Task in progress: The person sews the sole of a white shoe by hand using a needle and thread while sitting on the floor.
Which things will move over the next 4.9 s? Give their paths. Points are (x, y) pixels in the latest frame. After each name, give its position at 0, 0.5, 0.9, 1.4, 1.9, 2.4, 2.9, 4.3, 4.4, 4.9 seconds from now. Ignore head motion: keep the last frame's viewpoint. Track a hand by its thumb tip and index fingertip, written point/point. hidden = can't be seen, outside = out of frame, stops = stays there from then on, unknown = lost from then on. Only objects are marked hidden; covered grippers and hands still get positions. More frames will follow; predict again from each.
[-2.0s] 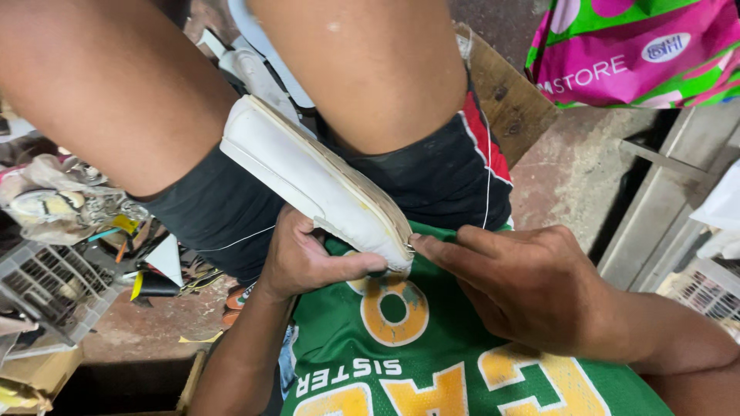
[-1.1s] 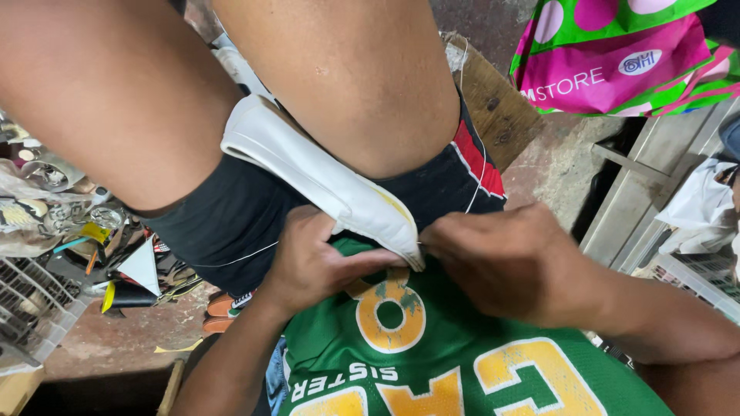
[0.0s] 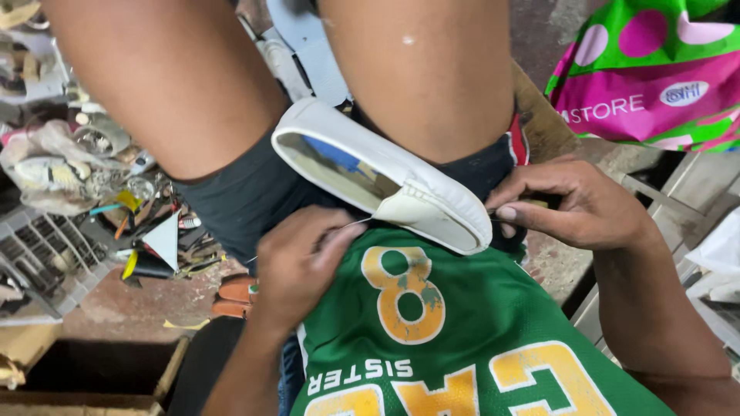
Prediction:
white loafer shoe: (382, 176) (371, 177) (376, 189) (378, 192) (390, 194) (380, 187) (368, 165) (368, 146) (369, 147) (394, 176)
sewing awl needle: (509, 209) (512, 209) hidden hidden hidden hidden hidden hidden hidden (528, 222)
white sewing thread: (361, 221) (488, 210) (522, 136) (524, 134) (525, 151) (503, 199) (519, 205) (468, 174) (483, 190) (494, 208)
left hand: (354, 230)/(340, 216) (340, 183)/(351, 183) (384, 223)/(402, 211) (395, 222)/(413, 214) (409, 229)/(425, 213) (383, 206)/(390, 195) (521, 214)/(524, 192) (497, 254)/(509, 124) (499, 250)/(512, 119) (370, 210)/(368, 180)
right hand: (507, 213)/(491, 214) (509, 214)/(493, 207) (499, 234)/(493, 216) (477, 235)/(480, 222) (493, 235)/(509, 226) (519, 193)/(560, 202) (514, 222)/(551, 222) (655, 131)/(652, 101) (572, 192)/(556, 154) (529, 231)/(511, 185)

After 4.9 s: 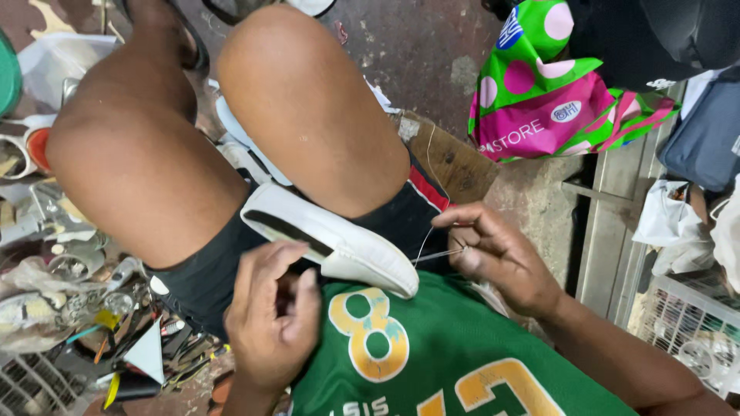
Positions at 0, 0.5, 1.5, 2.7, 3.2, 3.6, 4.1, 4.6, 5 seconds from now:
white loafer shoe: (331, 240) (339, 234) (336, 241) (331, 235) (332, 244) (311, 226) (268, 196) (265, 186) (271, 184)
sewing awl needle: (451, 252) (447, 249) (439, 256) (476, 226) (435, 221) (411, 217) (383, 246) hidden hidden
white sewing thread: (428, 245) (450, 190) (446, 178) (436, 246) (437, 173) (436, 152) (423, 166) stops
left hand: (317, 274)/(308, 249) (320, 282)/(300, 275) (295, 274)/(299, 256) (334, 265)/(337, 252) (341, 278)/(324, 282) (367, 270)/(364, 251) (318, 266)/(308, 227) (326, 257)/(317, 227) (350, 253)/(339, 223)
right hand: (453, 260)/(432, 224) (414, 279)/(407, 233) (415, 286)/(405, 243) (460, 236)/(466, 246) (429, 232)/(433, 249) (425, 231)/(413, 255) (407, 245)/(378, 221) (402, 255)/(363, 227) (418, 264)/(373, 226)

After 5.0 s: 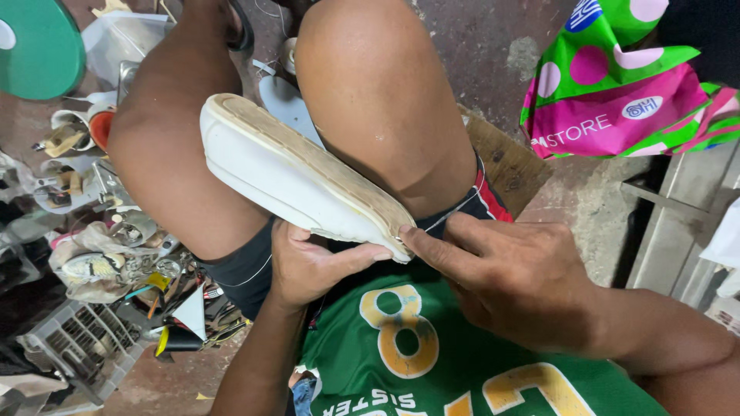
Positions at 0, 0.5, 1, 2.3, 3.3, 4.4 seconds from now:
white loafer shoe: (308, 179) (297, 171) (312, 168) (328, 182) (324, 185) (320, 193)
white sewing thread: (480, 185) (480, 185) (314, 287) (227, 250) (223, 254) (434, 217)
left hand: (384, 252)/(374, 221) (385, 234)/(378, 208) (309, 219)/(309, 209) (354, 206)/(363, 196) (363, 218)/(373, 207) (328, 230)/(316, 222)
right hand: (455, 270)/(410, 229) (432, 249)/(401, 216) (439, 220)/(418, 203) (464, 213)/(442, 195) (436, 229)/(425, 211) (463, 215)/(516, 211)

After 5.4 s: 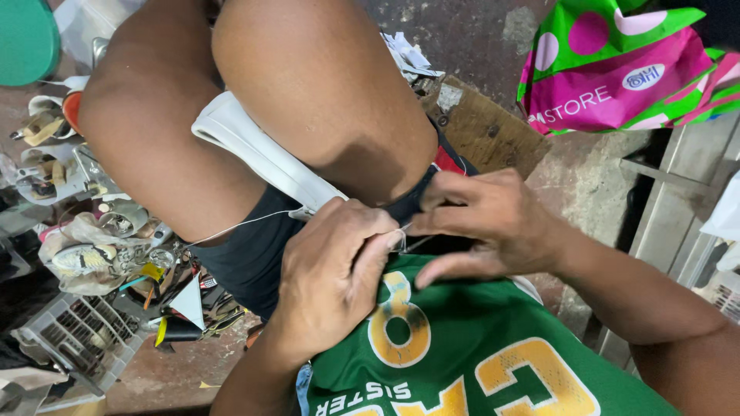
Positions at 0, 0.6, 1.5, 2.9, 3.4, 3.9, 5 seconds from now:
white loafer shoe: (283, 171) (291, 185) (287, 174) (316, 197) (340, 225) stops
sewing awl needle: hidden (485, 217) hidden (444, 236) (460, 253) hidden (451, 209)
white sewing thread: (405, 233) (407, 242) (435, 174) (253, 242) (232, 235) (453, 239) (463, 179)
left hand: (396, 233)/(393, 221) (355, 268)/(358, 230) (420, 271)/(379, 163) (138, 241)/(134, 273) (362, 259)/(357, 241) (359, 247)/(345, 257) (358, 264)/(364, 250)
right hand: (420, 278)/(428, 227) (454, 234)/(453, 236) (618, 67)/(626, 49) (422, 271)/(393, 221) (437, 282)/(411, 235) (475, 299)/(446, 205) (436, 222)/(444, 247)

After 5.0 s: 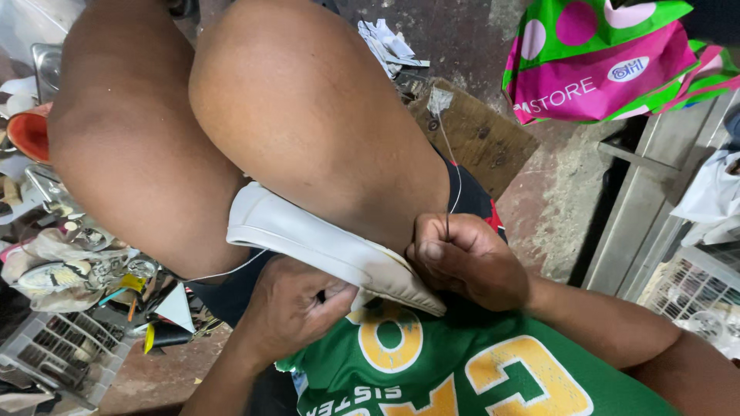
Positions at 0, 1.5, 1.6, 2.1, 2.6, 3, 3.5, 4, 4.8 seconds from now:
white loafer shoe: (333, 250) (309, 245) (309, 243) (309, 243) (327, 238) (329, 230) (339, 250) (331, 250) (329, 246)
sewing awl needle: (446, 229) hidden hidden hidden (458, 256) (471, 243) (472, 248) (422, 283) hidden
white sewing thread: (456, 191) (461, 206) (461, 206) (461, 206) (282, 285) (224, 289) (313, 294) (230, 290) (227, 289)
left hand: (353, 288)/(359, 273) (374, 308)/(368, 277) (379, 303)/(370, 275) (394, 292)/(382, 273) (215, 288)/(222, 293) (306, 294)/(289, 275) (265, 287)/(283, 299) (354, 279)/(368, 275) (366, 278)/(384, 266)
right hand: (432, 244)/(441, 266) (446, 306)/(408, 278) (450, 307)/(411, 274) (425, 299)/(411, 281) (450, 266)/(432, 257) (447, 258)/(443, 252) (454, 258)/(440, 258) (446, 290)/(429, 278) (428, 290)/(418, 274)

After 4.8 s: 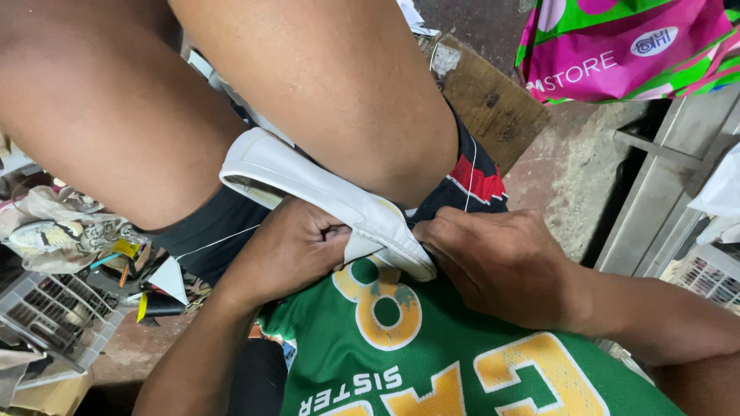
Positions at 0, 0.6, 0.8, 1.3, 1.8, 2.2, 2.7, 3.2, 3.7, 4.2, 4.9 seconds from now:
white loafer shoe: (330, 202) (343, 206) (340, 204) (313, 187) (315, 180) (325, 180) (349, 197) (308, 169) (304, 171) (308, 170) (311, 177)
sewing awl needle: hidden hidden hidden hidden hidden (553, 164) (523, 181) (489, 200) (504, 189) (529, 191) (477, 188)
white sewing thread: (220, 240) (435, 220) (436, 219) (449, 207) (452, 233) (455, 213) (442, 194) (430, 211) (444, 200) (444, 201) (425, 208)
left hand: (367, 238)/(386, 227) (368, 241)/(380, 226) (363, 236)/(370, 222) (431, 249)/(418, 222) (424, 221)/(436, 199) (376, 202)/(398, 189) (368, 186)/(371, 171) (418, 192)/(416, 180) (448, 218)/(435, 198) (428, 218)/(413, 209) (419, 215)/(415, 203)
right hand: (432, 253)/(422, 235) (436, 239)/(486, 233) (447, 230)/(504, 222) (472, 213)/(511, 219) (507, 262)/(518, 264) (517, 171)/(547, 190) (528, 138)/(528, 125) (456, 222)/(460, 212) (465, 205)/(468, 195) (477, 194)/(479, 185) (445, 223)/(438, 192)

